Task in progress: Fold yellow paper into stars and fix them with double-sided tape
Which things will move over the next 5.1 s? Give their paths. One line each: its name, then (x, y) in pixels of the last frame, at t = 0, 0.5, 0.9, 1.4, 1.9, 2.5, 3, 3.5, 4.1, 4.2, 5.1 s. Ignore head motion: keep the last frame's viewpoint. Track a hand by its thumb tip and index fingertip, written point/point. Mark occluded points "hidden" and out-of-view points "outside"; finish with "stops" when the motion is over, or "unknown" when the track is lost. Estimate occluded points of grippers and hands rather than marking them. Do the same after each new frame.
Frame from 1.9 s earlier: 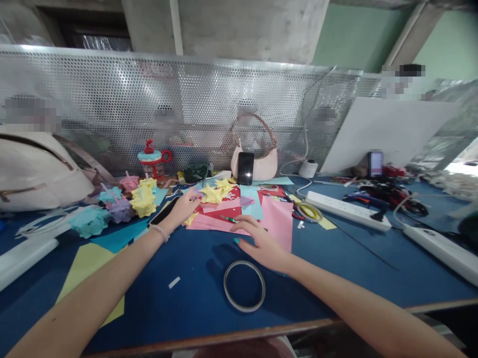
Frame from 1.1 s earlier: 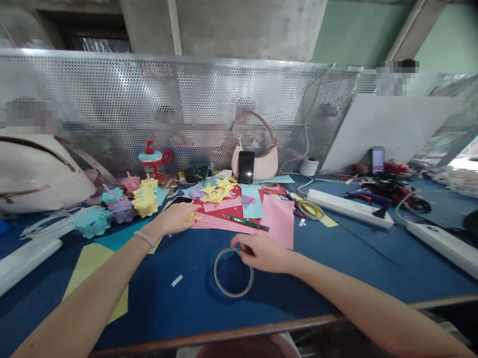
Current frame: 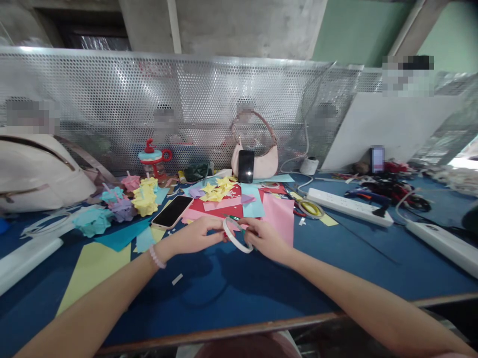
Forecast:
roll of white double-sided tape: (237, 236) (237, 228) (238, 229) (240, 232) (237, 240) (232, 245) (229, 248) (231, 257) (226, 260) (225, 261) (226, 266)
left hand: (229, 235)/(235, 240) (232, 240)/(241, 216) (239, 246)/(244, 212) (235, 242)/(251, 232) (232, 241)/(241, 255) (225, 239)/(232, 250) (233, 237)/(230, 248) (231, 242)/(229, 250) (227, 241)/(225, 251) stops
right hand: (249, 236)/(235, 227) (243, 235)/(235, 214) (241, 237)/(232, 217) (246, 234)/(241, 210) (252, 231)/(239, 220) (249, 237)/(237, 230) (245, 248)/(240, 247) (241, 257)/(242, 257) (238, 253)/(239, 253) (239, 252)/(237, 252) (240, 258)/(224, 251)

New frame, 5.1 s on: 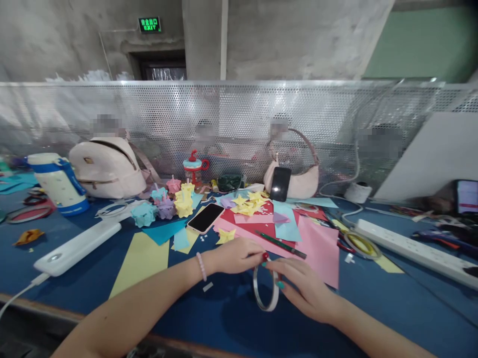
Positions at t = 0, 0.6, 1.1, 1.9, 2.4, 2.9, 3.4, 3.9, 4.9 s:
roll of white double-sided tape: (266, 285) (258, 280) (265, 268) (266, 267) (265, 263) (267, 261) (265, 261) (259, 256) (260, 252)
left hand: (263, 257)/(259, 267) (262, 256)/(268, 259) (271, 276)/(276, 248) (269, 287)/(277, 250) (271, 285)/(274, 248) (274, 284)/(276, 250) (271, 286)/(277, 249) (265, 278)/(268, 243) (267, 269)/(266, 237)
right hand: (282, 281)/(265, 269) (279, 277)/(264, 270) (281, 268)/(268, 259) (279, 268)/(268, 257) (284, 256)/(272, 243) (279, 262)/(264, 256) (283, 253)/(273, 234) (285, 250)/(271, 239) (283, 239)/(280, 245)

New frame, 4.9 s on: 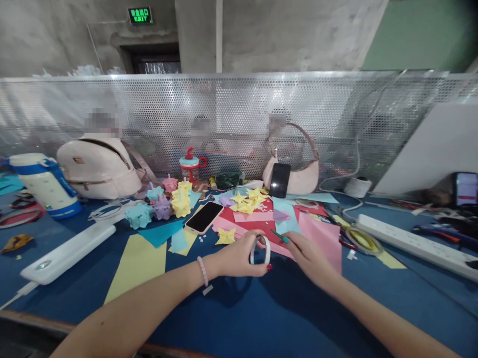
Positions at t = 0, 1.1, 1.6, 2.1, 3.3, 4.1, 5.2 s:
roll of white double-sided tape: (261, 253) (269, 260) (268, 259) (266, 258) (252, 239) (257, 242) (257, 242)
green and black craft knife: (284, 239) (285, 249) (285, 249) (284, 250) (291, 238) (296, 246) (298, 244)
left hand: (269, 270)/(267, 236) (281, 288)/(277, 247) (278, 284)/(278, 249) (275, 281)/(276, 247) (260, 253)/(261, 221) (262, 254)/(269, 224) (259, 254)/(270, 225)
right hand: (285, 238)/(281, 244) (274, 254)/(274, 259) (277, 254)/(276, 260) (277, 255)/(276, 262) (291, 242)/(280, 240) (292, 250)/(283, 246) (294, 247)/(288, 245)

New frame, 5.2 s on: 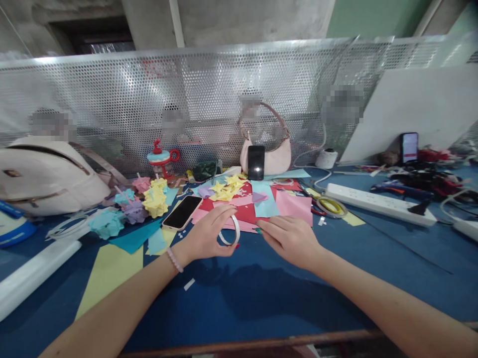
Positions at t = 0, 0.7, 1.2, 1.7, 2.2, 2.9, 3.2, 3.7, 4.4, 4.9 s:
roll of white double-sided tape: (229, 231) (228, 227) (221, 221) (238, 232) (240, 234) (240, 233) (240, 234) (241, 233) (241, 237) (242, 241)
left hand: (233, 242)/(239, 212) (228, 234)/(237, 213) (226, 231)/(230, 203) (245, 241)/(243, 212) (248, 243)/(244, 216) (247, 241)/(244, 217) (247, 240)/(242, 217) (246, 240)/(244, 219) (248, 245)/(247, 221) (249, 250)/(249, 223)
right hand: (262, 229)/(259, 228) (264, 230)/(259, 226) (271, 222)/(270, 223) (256, 235)/(249, 225) (258, 235)/(255, 234) (258, 236)/(254, 233) (258, 235)/(253, 232) (258, 235)/(253, 231) (259, 232)/(258, 234) (259, 233)/(258, 236)

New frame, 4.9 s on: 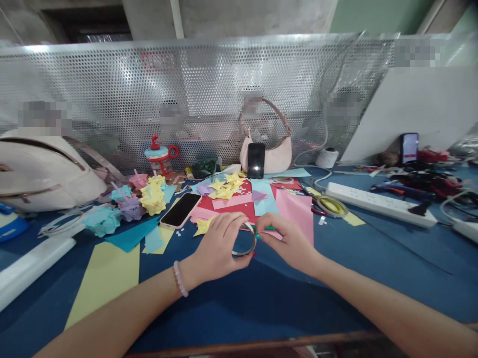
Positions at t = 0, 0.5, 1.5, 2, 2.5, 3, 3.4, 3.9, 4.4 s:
roll of white double-sided tape: (243, 240) (245, 257) (250, 263) stops
yellow folded paper star: (202, 226) (202, 226) (209, 227) (214, 227) (219, 230) (245, 234) (265, 233) (265, 235) (260, 234)
left hand: (249, 250)/(250, 222) (249, 275)/(263, 241) (201, 233)/(196, 241) (205, 233)/(200, 240) (210, 237)/(210, 237) (231, 236)/(233, 233) (246, 238)/(249, 239) (243, 240)/(243, 249) (241, 246)/(243, 254)
right hand: (260, 232)/(259, 235) (266, 222)/(265, 227) (266, 220)/(261, 219) (263, 225)/(257, 224) (262, 228)/(256, 228) (256, 238)/(254, 209) (257, 238)/(256, 207) (258, 235)/(255, 208) (258, 236)/(253, 240)

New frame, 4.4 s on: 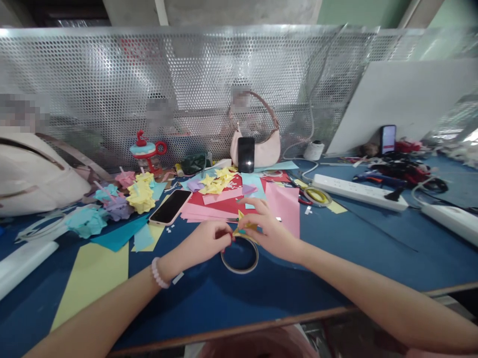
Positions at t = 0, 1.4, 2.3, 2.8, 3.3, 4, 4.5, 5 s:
roll of white double-sided tape: (240, 254) (240, 254) (240, 254) (240, 254) (243, 239) (222, 205) (224, 207) (226, 208)
yellow folded paper star: (245, 225) (247, 226) (219, 209) (212, 212) stops
green and black craft knife: (244, 219) (244, 219) (244, 219) (244, 219) (250, 214) (250, 209) (251, 209) (253, 205)
left hand: (228, 238)/(231, 246) (236, 241)/(238, 246) (209, 212)/(209, 220) (209, 211)/(208, 202) (240, 251)/(240, 257) (228, 222)/(233, 228) (231, 226)/(234, 232) (230, 229)/(236, 233)
right hand: (245, 227)/(241, 232) (243, 227)/(236, 226) (250, 220)/(241, 216) (257, 220)/(252, 221) (257, 212)/(254, 215) (256, 211)/(248, 209) (258, 211)/(248, 210) (259, 209)/(250, 207)

